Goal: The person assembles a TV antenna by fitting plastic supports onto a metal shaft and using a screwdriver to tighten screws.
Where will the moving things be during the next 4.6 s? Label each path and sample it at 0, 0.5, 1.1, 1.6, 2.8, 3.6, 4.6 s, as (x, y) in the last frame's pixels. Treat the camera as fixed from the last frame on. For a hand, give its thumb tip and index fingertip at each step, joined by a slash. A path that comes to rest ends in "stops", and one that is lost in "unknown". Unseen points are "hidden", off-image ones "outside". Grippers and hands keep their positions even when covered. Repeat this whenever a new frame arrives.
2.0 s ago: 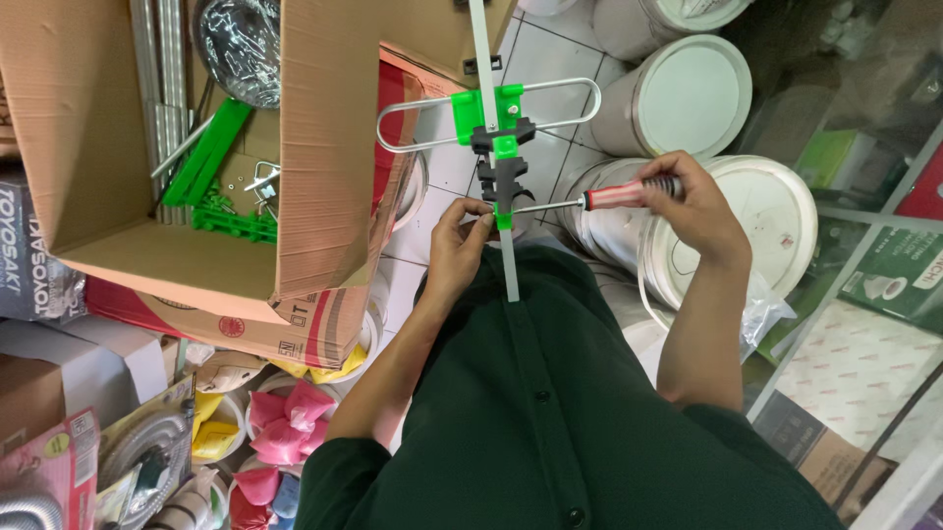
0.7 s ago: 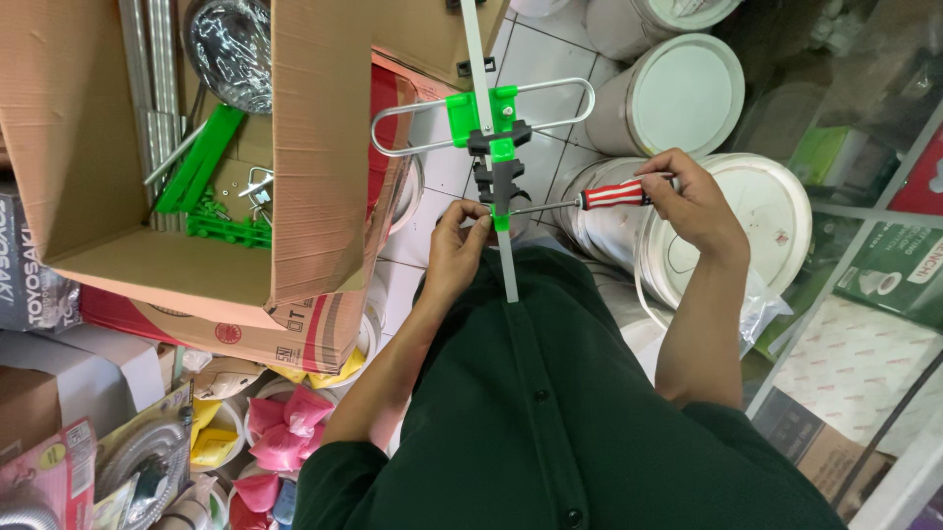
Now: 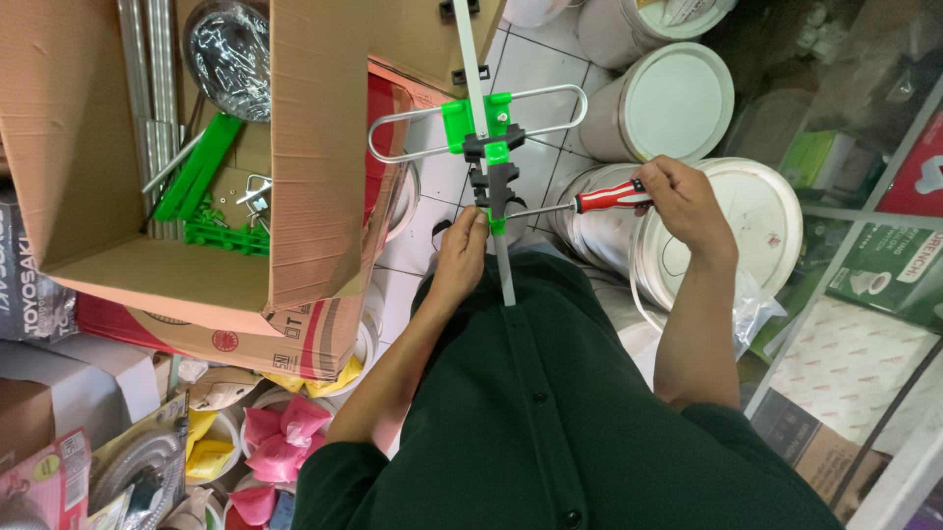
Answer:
right hand: (640, 175)/(631, 181) (633, 184)/(634, 175) (633, 178)/(630, 175) (631, 180)/(627, 175) (633, 198)/(636, 180) (631, 190)/(632, 179) (637, 194)/(639, 173)

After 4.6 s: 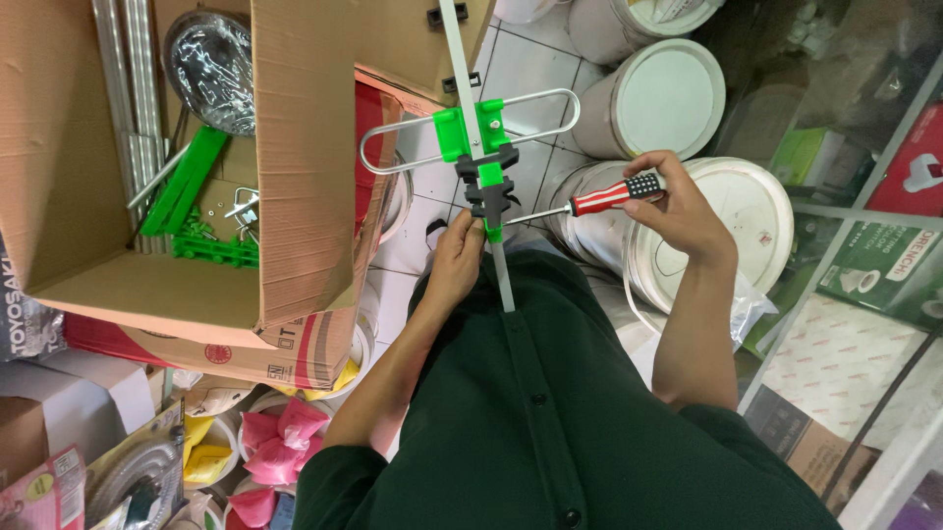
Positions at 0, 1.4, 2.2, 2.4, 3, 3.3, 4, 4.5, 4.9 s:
red and white flag-pattern screwdriver: (588, 203) (589, 202) (585, 208) (586, 206) (630, 88) (512, 109) (289, 17) outside outside
metal TV antenna with green plastic supports: (473, 131) (472, 128) (472, 129) (472, 128) (472, 125) (474, 128) (435, 103) (439, 123) (439, 115)
left hand: (480, 221)/(485, 233) (480, 218)/(491, 223) (479, 219)/(485, 233) (478, 219)/(480, 237) (478, 218)/(478, 236) (480, 218)/(480, 231) (401, 91)/(378, 39) (401, 50)/(372, 1) (402, 71)/(358, 18)
right hand: (633, 198)/(634, 176) (627, 193)/(631, 178) (625, 198)/(629, 182) (628, 187)/(630, 182) (666, 132)/(658, 93) (553, 145)/(562, 88) (416, 82)/(400, 28) (398, 59)/outside (440, 74)/(428, 34)

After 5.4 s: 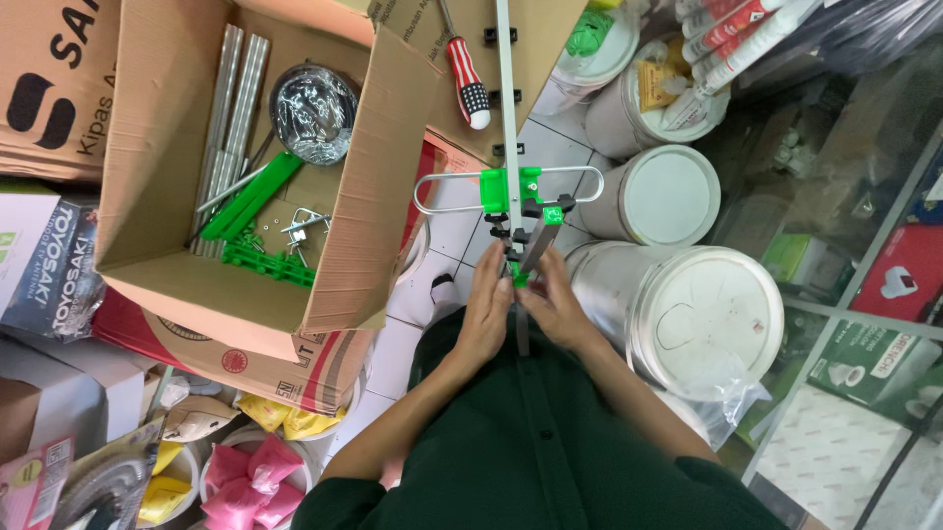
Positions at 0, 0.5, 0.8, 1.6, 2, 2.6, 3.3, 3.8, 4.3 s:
metal TV antenna with green plastic supports: (513, 188) (497, 193) (486, 192) (493, 195) (495, 191) (480, 195) (474, 177) stops
left hand: (506, 281)/(500, 245) (507, 292)/(495, 256) (507, 290)/(489, 257) (499, 306)/(472, 260) (496, 307)/(466, 255) (480, 325)/(448, 270) (251, 308)/(233, 279) (157, 248)/(164, 231) (145, 240)/(150, 221)
right hand: (520, 292)/(531, 242) (493, 295)/(505, 245) (491, 296)/(503, 243) (485, 307)/(508, 258) (476, 308)/(508, 259) (479, 306)/(533, 257) (271, 301)/(239, 273) (263, 242)/(258, 236) (262, 226)/(273, 222)

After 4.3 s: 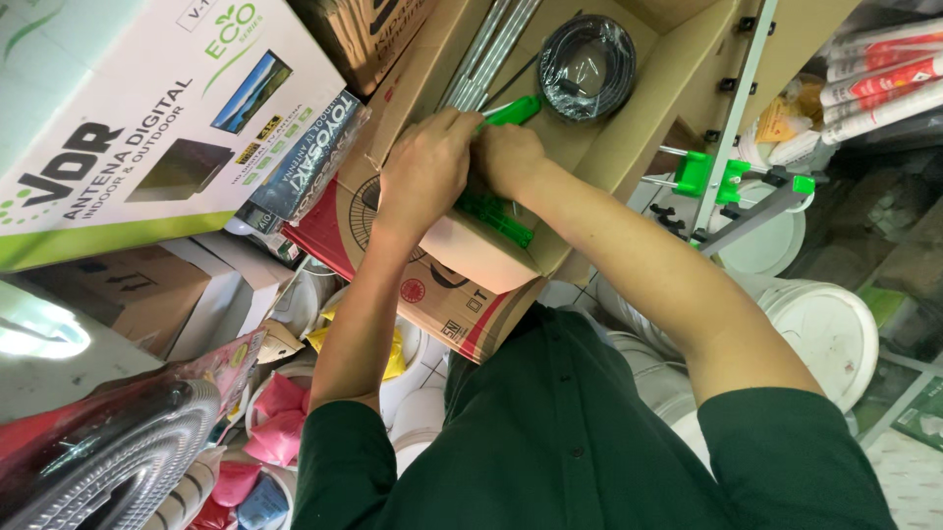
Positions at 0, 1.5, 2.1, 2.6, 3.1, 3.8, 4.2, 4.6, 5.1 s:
left hand: (462, 139)/(476, 123) (464, 142)/(478, 123) (458, 144)/(475, 127) (457, 143)/(474, 120) (469, 117)/(476, 107) (465, 127)/(461, 124) (469, 129)/(467, 128) stops
right hand: (479, 161)/(483, 160) (475, 174)/(475, 171) (489, 170)/(478, 160) (481, 178)/(473, 168) (478, 127)/(495, 102) (502, 153)/(500, 150) (501, 158)/(499, 160) (493, 168)/(485, 154) (488, 172)/(483, 156)

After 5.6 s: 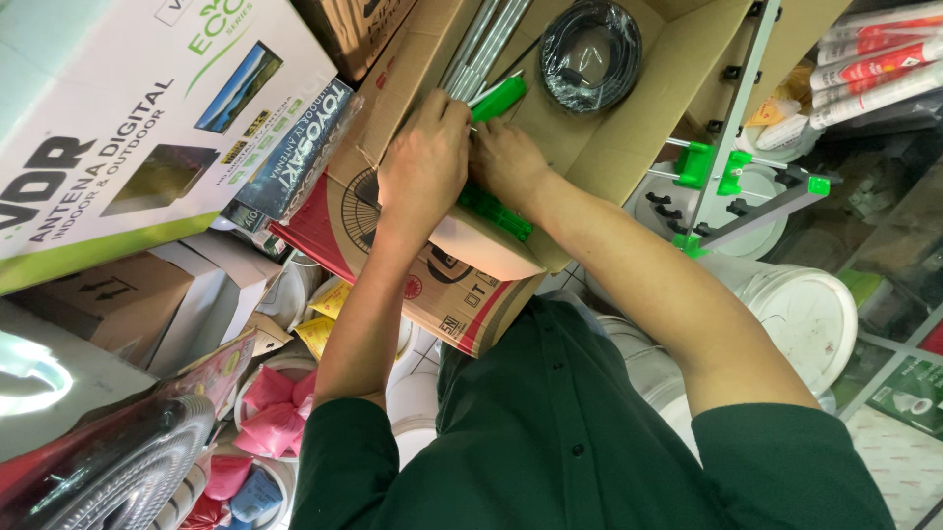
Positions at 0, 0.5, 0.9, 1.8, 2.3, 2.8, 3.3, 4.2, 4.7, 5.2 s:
metal TV antenna with green plastic supports: (715, 168) (715, 168) (715, 168) (715, 168) (715, 168) (715, 168) (760, 224) (767, 225) stops
small silver screw: hidden hidden (506, 149) hidden hidden (713, 311) (692, 302) (700, 301) (730, 293) (729, 291)
left hand: (467, 126)/(463, 125) (467, 124)/(463, 121) (494, 150)/(491, 146) (782, 366)/(777, 366) (748, 346)/(752, 341) (716, 337)/(716, 324) (694, 302)/(695, 283) (703, 298)/(706, 282) (704, 293)/(708, 274) (706, 293)/(710, 276)
right hand: (483, 169)/(482, 159) (498, 128)/(495, 121) (547, 164)/(544, 157) (756, 374)/(774, 366) (733, 350)/(745, 339) (716, 325)/(721, 318) (710, 292)/(701, 288) (714, 293)/(708, 294) (737, 295)/(735, 296) (738, 295)/(735, 294)

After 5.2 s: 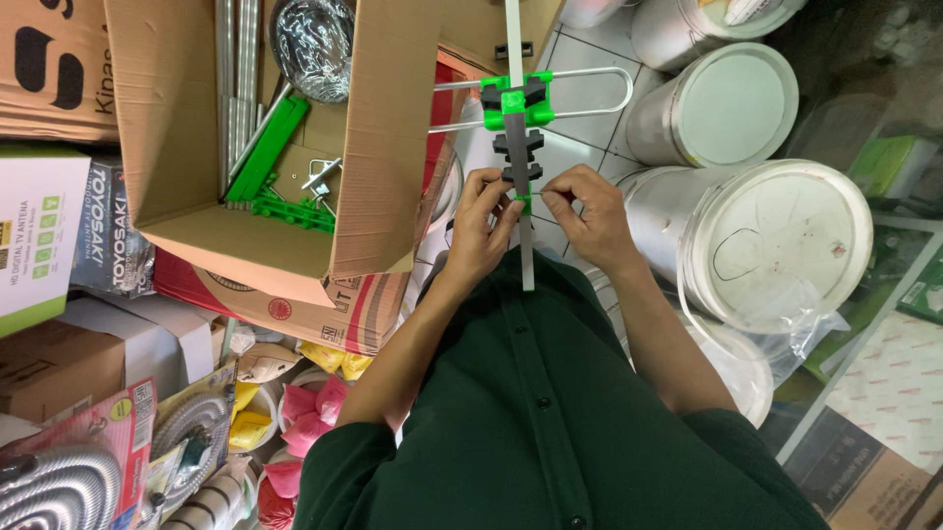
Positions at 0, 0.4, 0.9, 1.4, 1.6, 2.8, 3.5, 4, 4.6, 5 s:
metal TV antenna with green plastic supports: (517, 100) (523, 102) (516, 99) (512, 99) (512, 102) (518, 109) (533, 101) (535, 96) stops
left hand: (523, 203)/(519, 183) (524, 205)/(521, 189) (525, 202)/(515, 185) (519, 226)/(520, 190) (519, 227)/(517, 191) (530, 212)/(524, 196) (552, 211)/(554, 186) (553, 206)/(546, 184) (565, 204)/(562, 182) (566, 205)/(564, 183)
right hand: (546, 195)/(548, 195) (540, 195)/(539, 196) (542, 197)/(542, 192) (541, 193)/(543, 187) (539, 196)/(541, 190) (548, 201)/(547, 199) (579, 196)/(571, 194) (581, 193)/(576, 188) (585, 189)/(580, 194) (590, 193)/(580, 191)

